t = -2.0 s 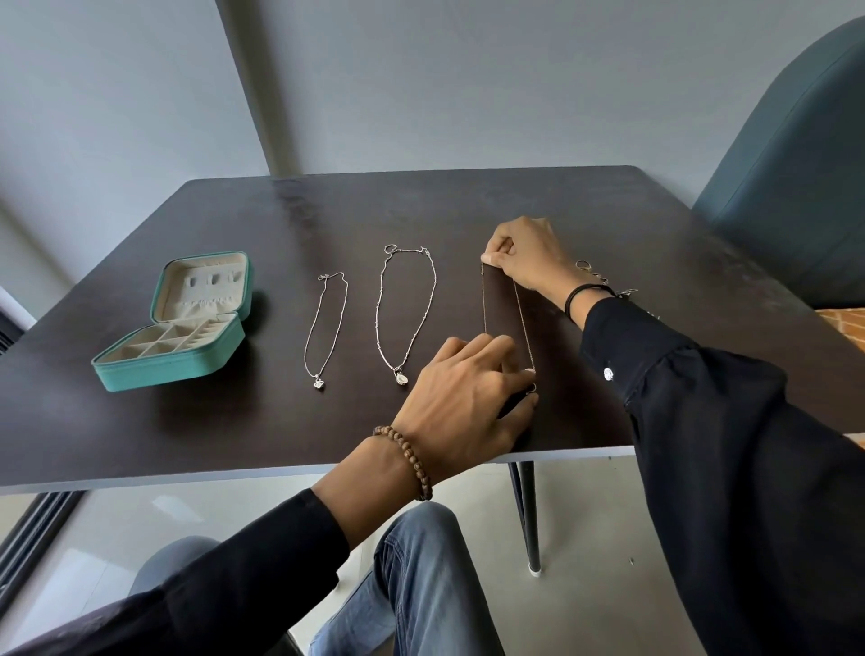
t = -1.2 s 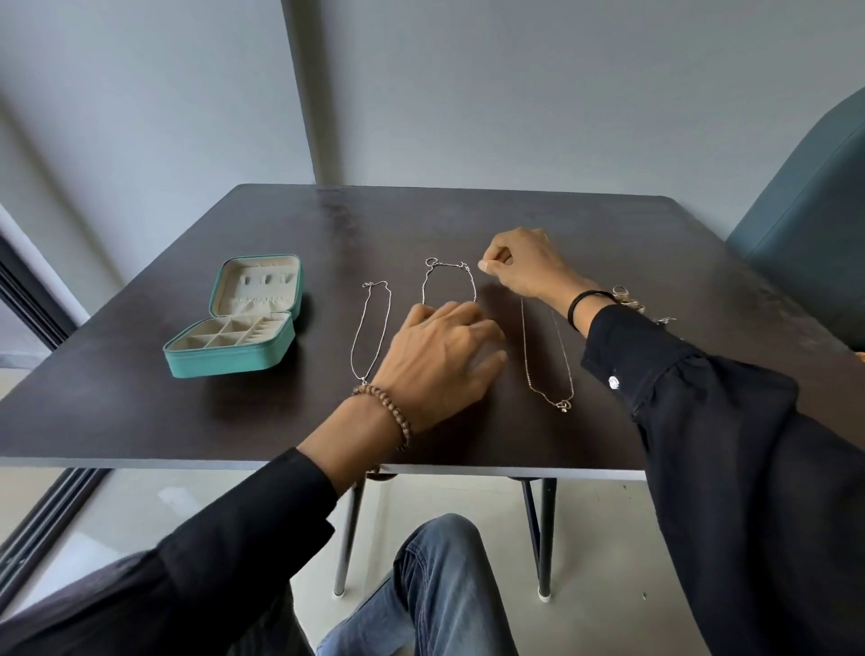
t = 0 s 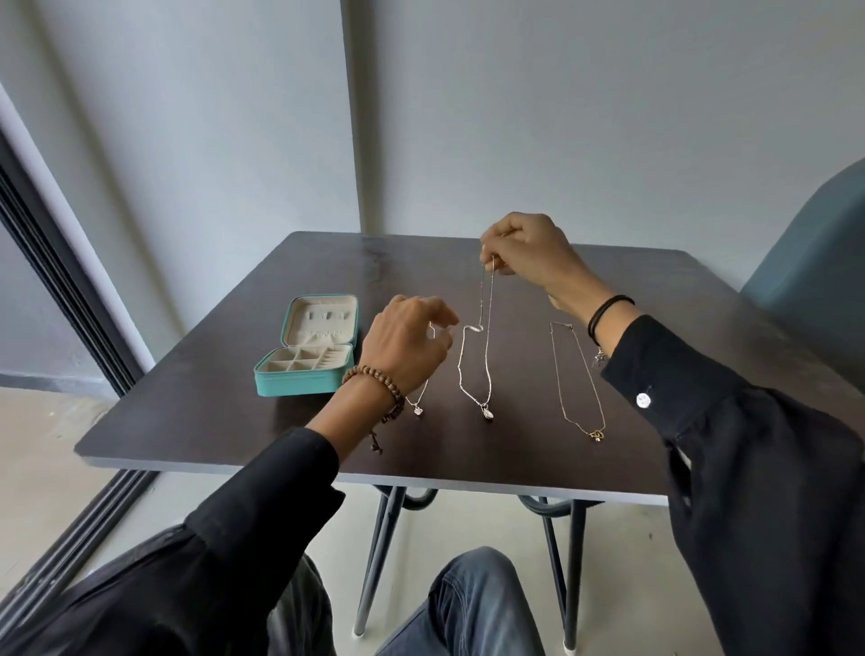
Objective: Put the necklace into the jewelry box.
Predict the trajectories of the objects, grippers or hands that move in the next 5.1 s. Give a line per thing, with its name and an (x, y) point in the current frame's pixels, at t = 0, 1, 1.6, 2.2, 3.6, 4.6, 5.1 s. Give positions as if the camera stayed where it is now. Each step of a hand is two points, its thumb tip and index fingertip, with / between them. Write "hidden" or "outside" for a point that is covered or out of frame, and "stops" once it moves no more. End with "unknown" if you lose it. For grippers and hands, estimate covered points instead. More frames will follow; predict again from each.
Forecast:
silver necklace with oval pendant: (478, 345) (432, 284) (484, 255) (525, 282) (509, 278) (526, 291) (520, 321)
left hand: (450, 327)/(455, 320) (460, 129)/(452, 156) (481, 285)/(474, 318) (500, 388)/(503, 398) (487, 408)/(481, 410) (468, 422)/(478, 409) (495, 442)/(494, 431)
right hand: (493, 245)/(486, 247) (466, 117)/(473, 109) (488, 55)/(494, 80) (525, 85)/(524, 100) (541, 99)/(543, 127) (581, 164)/(569, 167) (543, 210)/(531, 213)

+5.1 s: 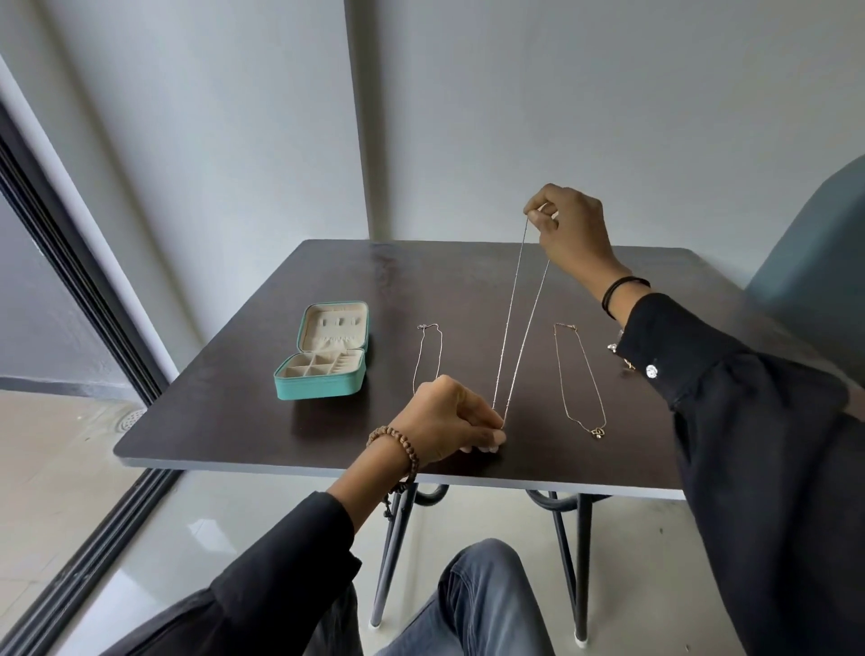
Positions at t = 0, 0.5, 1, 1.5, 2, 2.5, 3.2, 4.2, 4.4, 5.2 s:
silver necklace with oval pendant: (520, 325) (511, 354) (510, 366) (510, 374) (503, 390) stops
short silver necklace with small pendant: (427, 356) (427, 356) (427, 356) (427, 356) (427, 356) (417, 361) (410, 373) (387, 389) (390, 393) (395, 329)
left hand: (499, 438)/(499, 428) (522, 445)/(517, 433) (534, 435)/(521, 446) (536, 431)/(521, 446) (504, 414)/(507, 415) (425, 395)/(425, 391) (412, 397)/(420, 395) (412, 290)/(409, 307) (410, 286)/(405, 300) (424, 361)/(427, 370)
right hand: (543, 216)/(532, 219) (518, 260)/(506, 263) (510, 288)/(501, 293) (505, 305)/(497, 308) (476, 301)/(475, 304) (432, 322)/(430, 326) (427, 329)/(443, 329) (411, 264)/(407, 281) (390, 276)/(401, 299) (419, 210)/(426, 225)

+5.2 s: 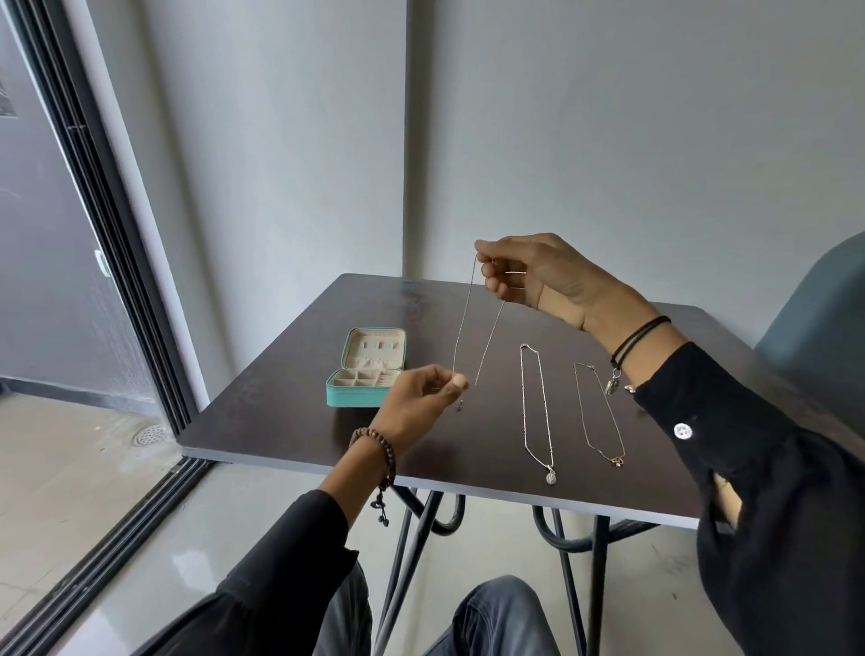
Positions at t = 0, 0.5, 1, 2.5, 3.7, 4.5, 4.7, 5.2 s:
short silver necklace with small pendant: (476, 330) (481, 323) (481, 339) (475, 380) (466, 387) (469, 379) (447, 369) (440, 364)
left hand: (464, 380)/(464, 390) (469, 396)/(460, 393) (483, 411)/(479, 414) (479, 428)/(477, 428) (463, 358)/(453, 334) (456, 301)/(465, 309) (452, 284)/(462, 290) (430, 309)/(439, 304)
right hand: (476, 249)/(480, 262) (505, 255)/(485, 244) (496, 271)/(498, 269) (472, 342)/(470, 344) (468, 338)/(460, 331) (476, 369)/(477, 355) (466, 388)/(468, 375) (460, 373)/(461, 368)

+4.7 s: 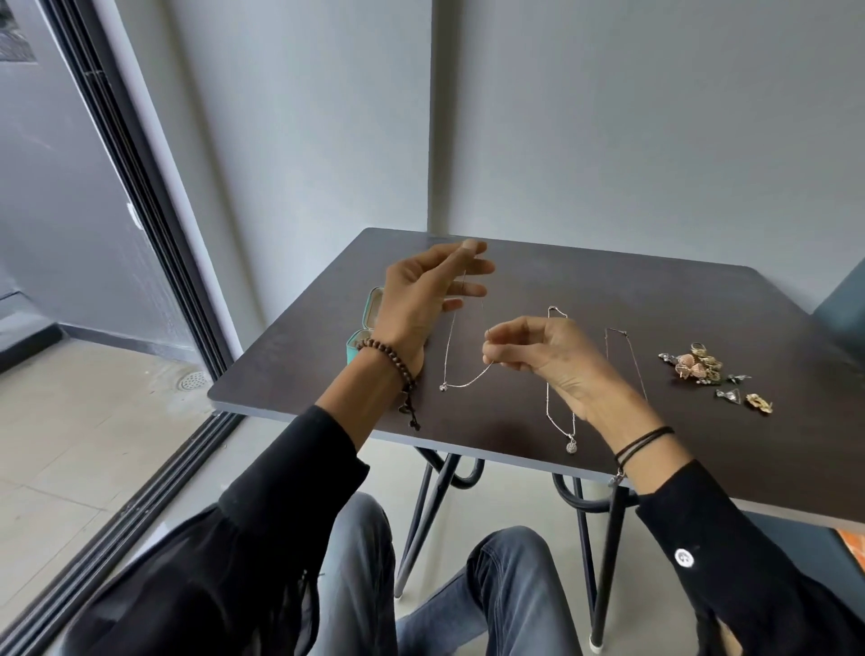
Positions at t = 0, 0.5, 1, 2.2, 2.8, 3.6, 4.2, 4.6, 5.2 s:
short silver necklace with small pendant: (462, 341) (459, 338) (478, 355) (470, 358) (478, 354) (489, 351) (466, 344) (444, 323) (431, 307)
teal jewelry box: (365, 330) (365, 330) (365, 330) (365, 330) (365, 330) (365, 330) (365, 330) (365, 330) (386, 325)
left hand: (473, 246)/(484, 252) (450, 272)/(459, 266) (458, 292)/(483, 327) (447, 294)/(464, 307) (469, 312)/(458, 338) (476, 302)/(476, 337) (460, 307)/(466, 334) (409, 285)/(418, 309) (373, 309)/(371, 318)
right hand: (486, 355)/(489, 341) (479, 339)/(481, 334) (480, 306)/(478, 303) (474, 322)/(464, 341) (489, 316)/(508, 348) (512, 315)/(511, 353) (484, 312)/(476, 324) (443, 280)/(436, 297) (430, 267)/(424, 279)

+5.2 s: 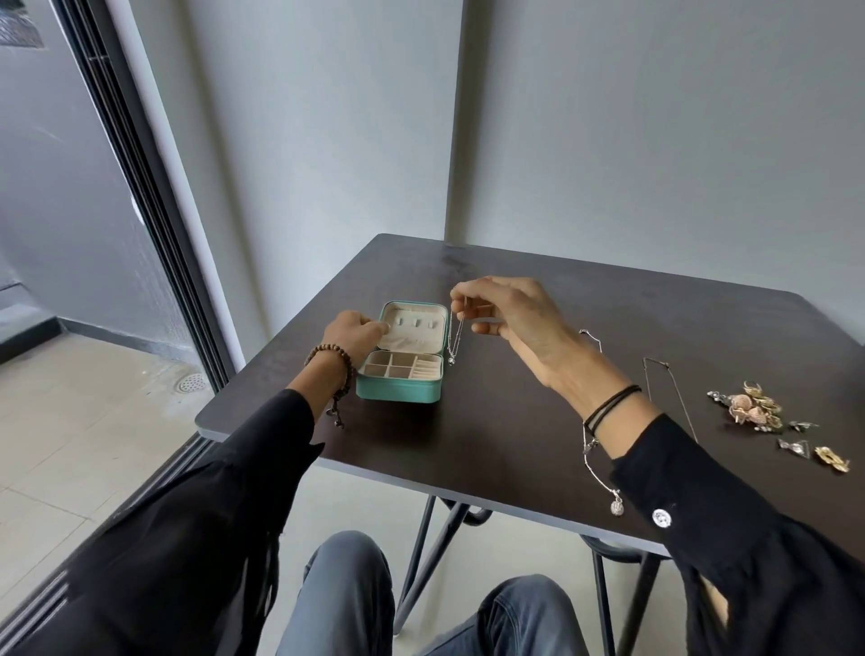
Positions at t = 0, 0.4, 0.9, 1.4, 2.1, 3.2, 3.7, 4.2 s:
silver necklace with oval pendant: (596, 440) (596, 440) (596, 440) (596, 440) (596, 440) (596, 440) (596, 440) (596, 416)
short silver necklace with small pendant: (456, 333) (465, 341) (457, 343) (449, 339) (438, 333) stops
teal jewelry box: (406, 354) (413, 367) (465, 388) (456, 384) (454, 374) (452, 372) (465, 371) (456, 348)
left hand: (387, 328)/(384, 337) (395, 328)/(399, 350) (434, 347)/(438, 350) (425, 343)/(429, 345) (422, 338)/(424, 335) (423, 334)/(419, 337) (459, 330)/(453, 317) (566, 332)/(564, 332)
right hand: (460, 288)/(451, 302) (468, 294)/(459, 307) (464, 298)/(455, 313) (451, 296)/(446, 308) (439, 305)/(440, 305) (464, 376)/(462, 374) (473, 367)/(475, 365) (592, 338)/(600, 356)

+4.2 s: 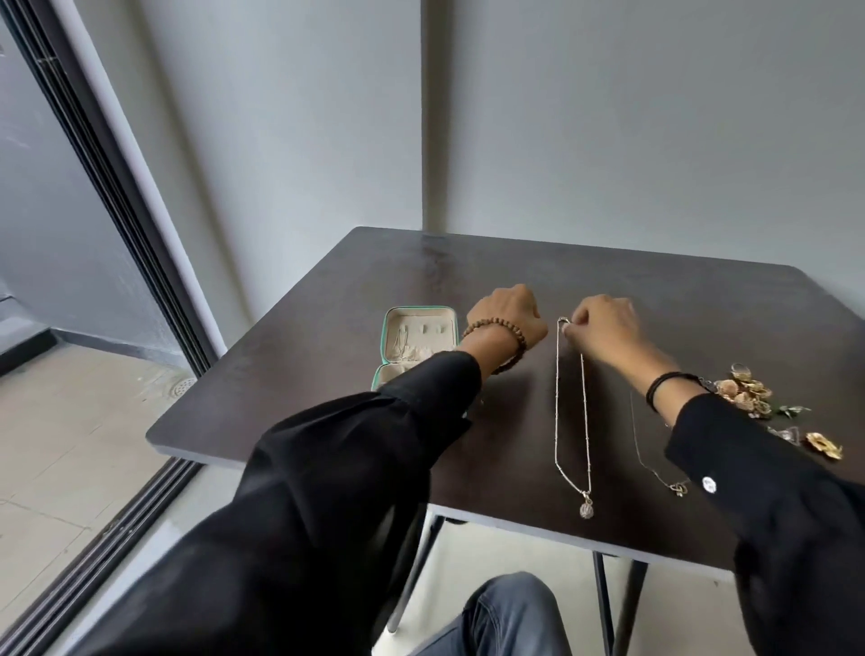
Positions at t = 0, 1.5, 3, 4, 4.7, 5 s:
silver necklace with oval pendant: (572, 410) (566, 402) (599, 347) (545, 295) (505, 298) (527, 321)
left hand: (537, 323)/(536, 322) (561, 261)/(568, 274) (565, 152)/(599, 205) (500, 124)/(529, 157) (484, 170)/(499, 178) (530, 221)/(536, 227)
right hand: (567, 327)/(576, 345) (577, 305)/(579, 299) (565, 195)/(580, 230) (544, 286)/(535, 319) (521, 346)/(528, 346) (546, 286)/(544, 288)

